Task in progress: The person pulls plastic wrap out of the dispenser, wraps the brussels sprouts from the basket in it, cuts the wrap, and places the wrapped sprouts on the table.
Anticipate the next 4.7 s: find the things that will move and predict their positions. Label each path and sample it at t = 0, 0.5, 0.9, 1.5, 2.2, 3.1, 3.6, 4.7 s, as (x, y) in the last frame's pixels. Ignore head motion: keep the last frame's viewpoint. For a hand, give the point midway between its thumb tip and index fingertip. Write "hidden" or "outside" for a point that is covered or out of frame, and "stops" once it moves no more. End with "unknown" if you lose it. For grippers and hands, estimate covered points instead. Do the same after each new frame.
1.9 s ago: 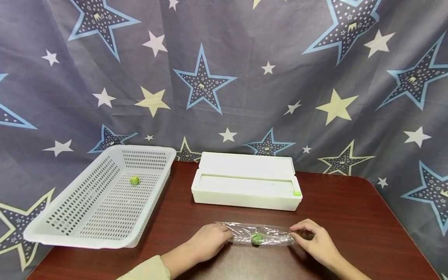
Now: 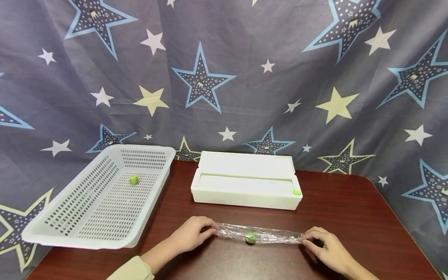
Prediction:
left hand: (213, 230) (211, 224) (213, 220) (212, 223) (211, 222) (245, 229) (243, 230) (241, 230)
right hand: (296, 241) (295, 235) (294, 236) (293, 236) (293, 232) (265, 229) (253, 230) (256, 239)

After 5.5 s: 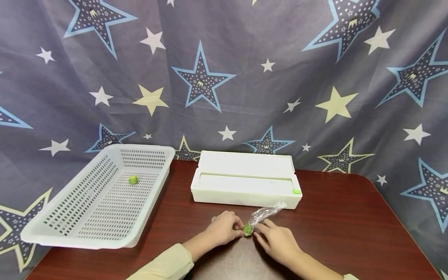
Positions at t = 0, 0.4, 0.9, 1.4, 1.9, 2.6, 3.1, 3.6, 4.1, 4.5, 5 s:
sheet of clear plastic wrap: (255, 220) (249, 219) (244, 221) (237, 226) (231, 225) (228, 228) (238, 232) (240, 230) stops
left hand: (239, 231) (234, 235) (243, 204) (244, 201) (216, 205) (214, 218) (232, 229) (232, 231) (241, 232) (240, 237) (240, 237)
right hand: (249, 230) (242, 229) (239, 230) (238, 230) (238, 229) (237, 231) (238, 230) (239, 230) (245, 234) (245, 239) (244, 238)

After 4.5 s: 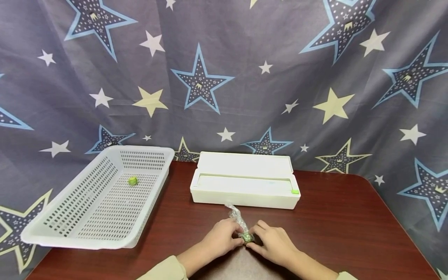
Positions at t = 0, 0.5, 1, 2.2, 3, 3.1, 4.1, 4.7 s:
brussels sprout: (248, 237) (247, 238) (245, 236) (245, 235) (246, 232) (246, 232) (246, 229) (246, 228)
left hand: (240, 237) (239, 237) (240, 240) (240, 235) (242, 237) (241, 236) (240, 232) (238, 227)
right hand: (244, 239) (243, 238) (242, 238) (242, 237) (243, 232) (242, 232) (243, 231) (242, 226)

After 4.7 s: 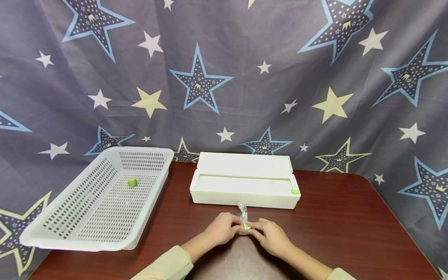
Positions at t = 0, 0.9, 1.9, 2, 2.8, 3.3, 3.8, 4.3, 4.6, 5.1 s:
brussels sprout: (246, 228) (245, 226) (245, 226) (245, 226) (245, 223) (243, 223) (243, 222) stops
left hand: (238, 227) (238, 224) (238, 228) (238, 229) (238, 223) (236, 222) (235, 221) (236, 218) stops
right hand: (242, 226) (242, 227) (242, 225) (241, 225) (240, 222) (240, 219) (239, 221) (239, 217) stops

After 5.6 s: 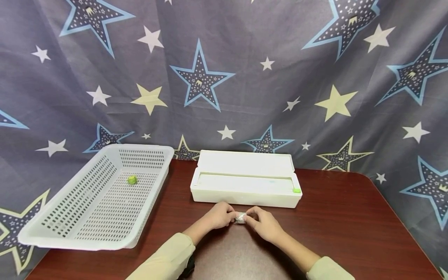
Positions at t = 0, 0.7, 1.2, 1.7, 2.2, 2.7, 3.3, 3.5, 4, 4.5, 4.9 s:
left hand: (232, 217) (231, 220) (231, 221) (233, 221) (235, 223) (237, 222) (240, 217) (241, 216) (241, 215) (241, 219) (241, 219)
right hand: (239, 214) (233, 212) (232, 213) (235, 217) (236, 223) (237, 225) (238, 220) (240, 214) stops

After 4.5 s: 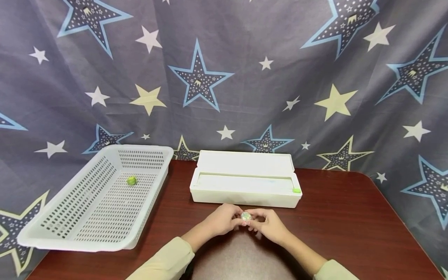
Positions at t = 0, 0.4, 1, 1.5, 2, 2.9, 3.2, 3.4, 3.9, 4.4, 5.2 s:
left hand: (241, 219) (241, 220) (242, 220) (243, 215) (241, 216) (248, 209) (246, 210) (245, 208) (245, 215) stops
right hand: (240, 216) (240, 216) (241, 215) (241, 217) (242, 211) (247, 210) (246, 208) (245, 210) (245, 214) stops

